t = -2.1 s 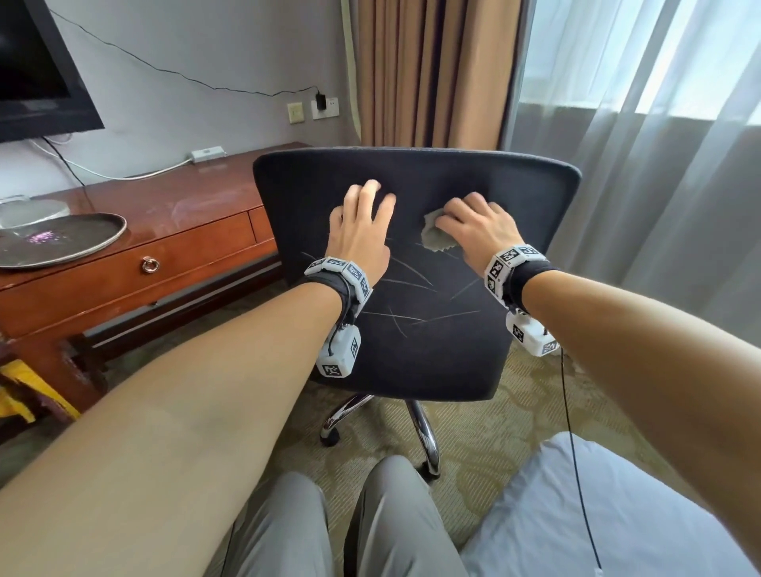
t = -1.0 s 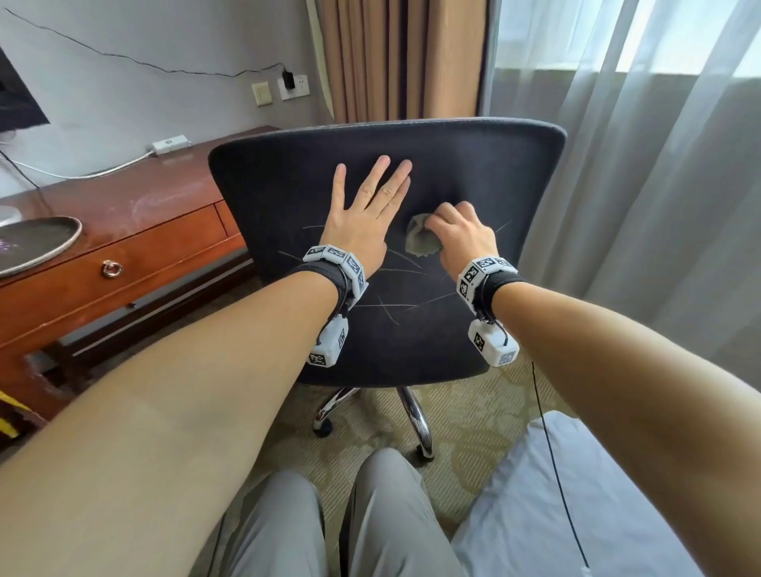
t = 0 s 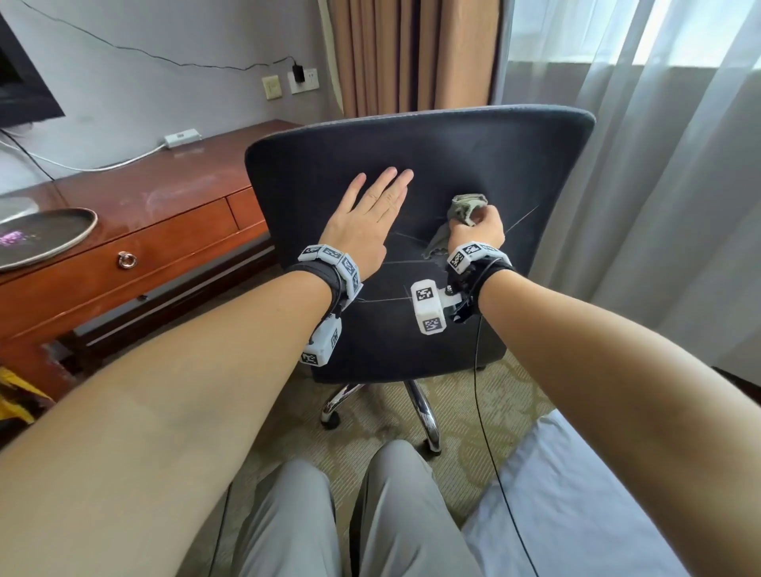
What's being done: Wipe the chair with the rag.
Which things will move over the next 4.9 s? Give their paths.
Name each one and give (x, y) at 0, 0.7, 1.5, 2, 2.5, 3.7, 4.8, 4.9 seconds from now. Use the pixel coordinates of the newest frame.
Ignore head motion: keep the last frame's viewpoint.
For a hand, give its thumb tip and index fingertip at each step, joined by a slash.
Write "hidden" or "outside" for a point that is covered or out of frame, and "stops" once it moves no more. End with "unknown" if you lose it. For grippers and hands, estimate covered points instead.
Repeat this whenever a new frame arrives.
grey-green rag: (460, 217) (437, 213) (354, 249) (314, 205) (310, 213) (291, 231) (274, 245) (286, 253)
left hand: (371, 231)/(401, 183) (337, 243)/(366, 193) (294, 250)/(310, 195) (285, 250)/(276, 187) (264, 247)/(255, 187) (279, 263)/(260, 199) (275, 269)/(258, 210) (275, 269)/(258, 209)
right hand: (457, 218)/(465, 214) (432, 216)/(441, 208) (382, 258)/(370, 251) (346, 213)/(331, 200) (336, 207)/(330, 210) (318, 234)/(304, 222) (291, 247)/(281, 235) (303, 261)/(297, 253)

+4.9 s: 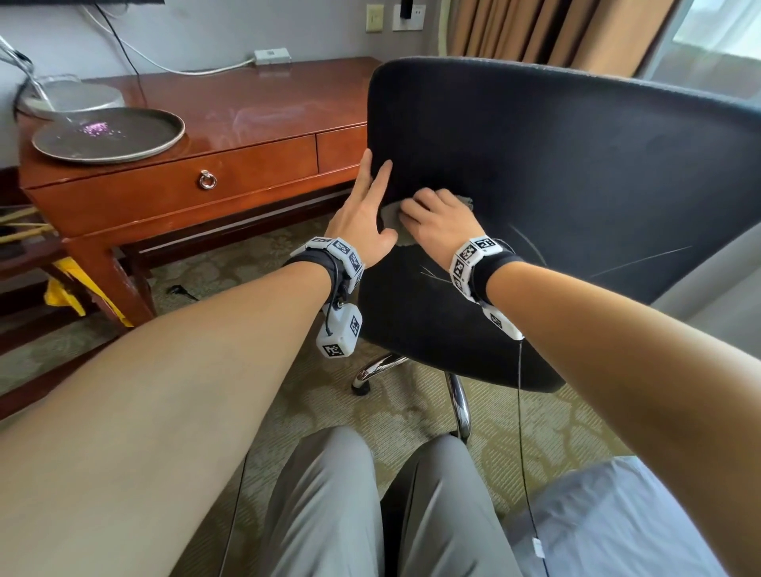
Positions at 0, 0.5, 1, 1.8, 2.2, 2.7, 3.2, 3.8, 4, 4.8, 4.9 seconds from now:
grey-green rag: (401, 219) (466, 202) (479, 223) (493, 253) (499, 254) (505, 294) (443, 229) (468, 267) (494, 265) (676, 233) (698, 232)
left hand: (388, 234)/(389, 162) (412, 239)/(401, 174) (446, 241)/(423, 170) (448, 251)/(433, 178) (454, 251)/(437, 179) (446, 255)/(441, 182) (419, 247)/(437, 185) (436, 256)/(457, 194) (467, 263)/(500, 201) (561, 264)/(622, 203) (567, 260)/(620, 197)
right hand: (420, 233)/(410, 221) (504, 208)/(478, 189) (514, 235)/(494, 214) (519, 257)/(502, 253) (534, 258)/(511, 251) (533, 297)/(518, 293) (464, 239)/(452, 229) (497, 281)/(485, 270) (521, 286)/(506, 267) (691, 282)/(695, 233) (705, 281)/(717, 229)

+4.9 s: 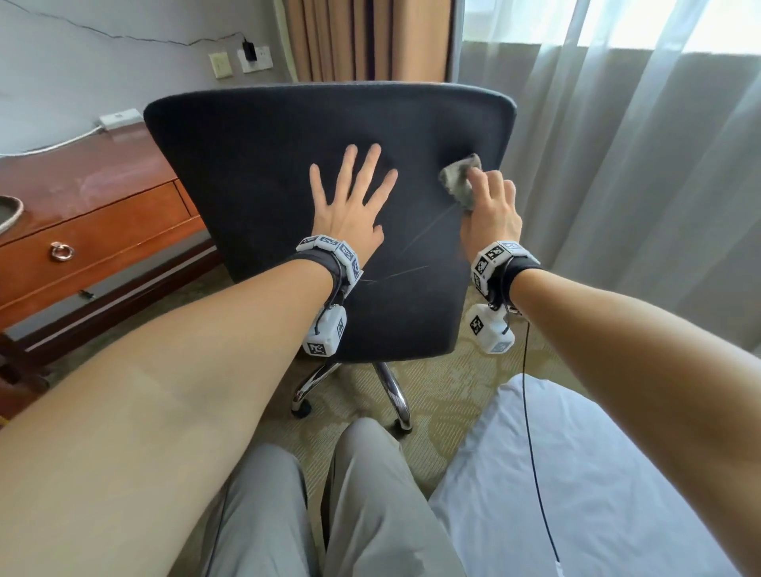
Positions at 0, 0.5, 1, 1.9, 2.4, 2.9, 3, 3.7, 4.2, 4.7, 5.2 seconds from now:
grey-green rag: (459, 181) (408, 224) (443, 205) (461, 240) (446, 252) (414, 269) (418, 266) (392, 265) (383, 284) (373, 269) (395, 280)
left hand: (379, 229)/(391, 169) (371, 221)/(389, 164) (362, 224)/(401, 164) (379, 230)/(405, 169) (386, 230)/(403, 173) (375, 232)/(398, 185) (366, 234)/(389, 187) (305, 235)/(352, 192) (329, 235)/(374, 197) (324, 239)/(367, 199) (321, 238)/(366, 200)
right hand: (478, 217)/(470, 175) (427, 242)/(415, 223) (455, 230)/(452, 202) (468, 258)/(468, 244) (444, 262)/(456, 254) (418, 268)/(427, 255) (423, 265)/(432, 253) (394, 264)/(403, 256) (388, 286)/(388, 279) (376, 263)/(383, 265) (379, 289)/(390, 292)

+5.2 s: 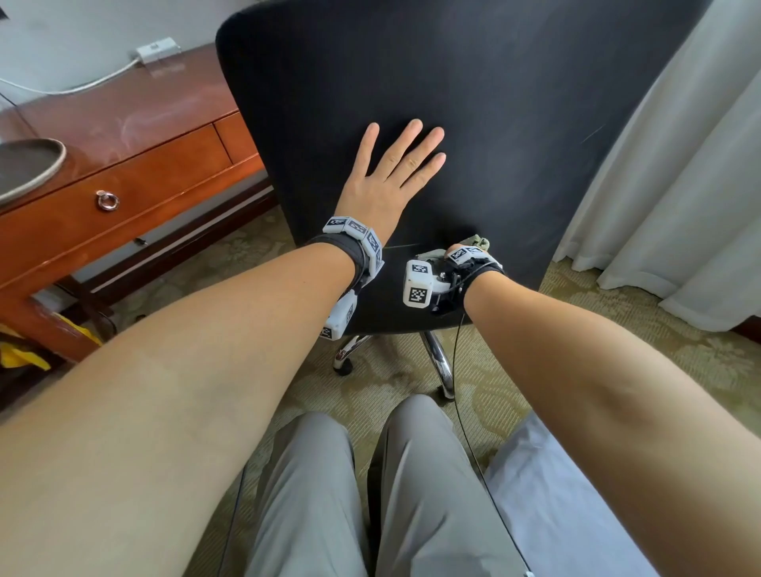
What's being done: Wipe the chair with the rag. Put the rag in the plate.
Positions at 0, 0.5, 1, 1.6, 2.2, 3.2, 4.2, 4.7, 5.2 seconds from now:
grey-green rag: (461, 247) (427, 243) (395, 215) (365, 231) (356, 252) (397, 257) (545, 210) (453, 226) (173, 102)
left hand: (380, 196)/(442, 149) (370, 219)/(390, 149) (346, 219)/(297, 156) (337, 210)/(298, 149) (333, 210)/(300, 149) (337, 211)/(304, 156) (410, 237)/(433, 173) (372, 243)/(392, 196) (153, 111)/(175, 102)
right hand: (442, 257)/(453, 261) (429, 235)/(441, 225) (416, 239)/(407, 212) (395, 246)/(373, 224) (371, 259)/(361, 252) (414, 261)/(397, 254) (547, 239)/(555, 205) (470, 239)/(457, 218) (209, 109)/(185, 111)

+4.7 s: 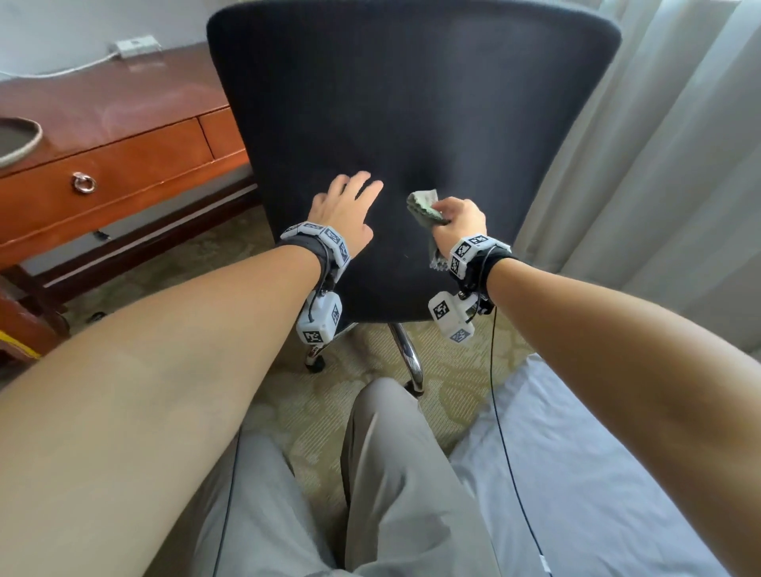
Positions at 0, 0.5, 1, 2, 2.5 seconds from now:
grey-green rag: (427, 214) (190, 80) outside outside outside
left hand: (355, 226)/(374, 185) (168, 88)/(186, 83) outside outside outside
right hand: (441, 226)/(429, 209) (221, 90)/(198, 91) outside outside outside

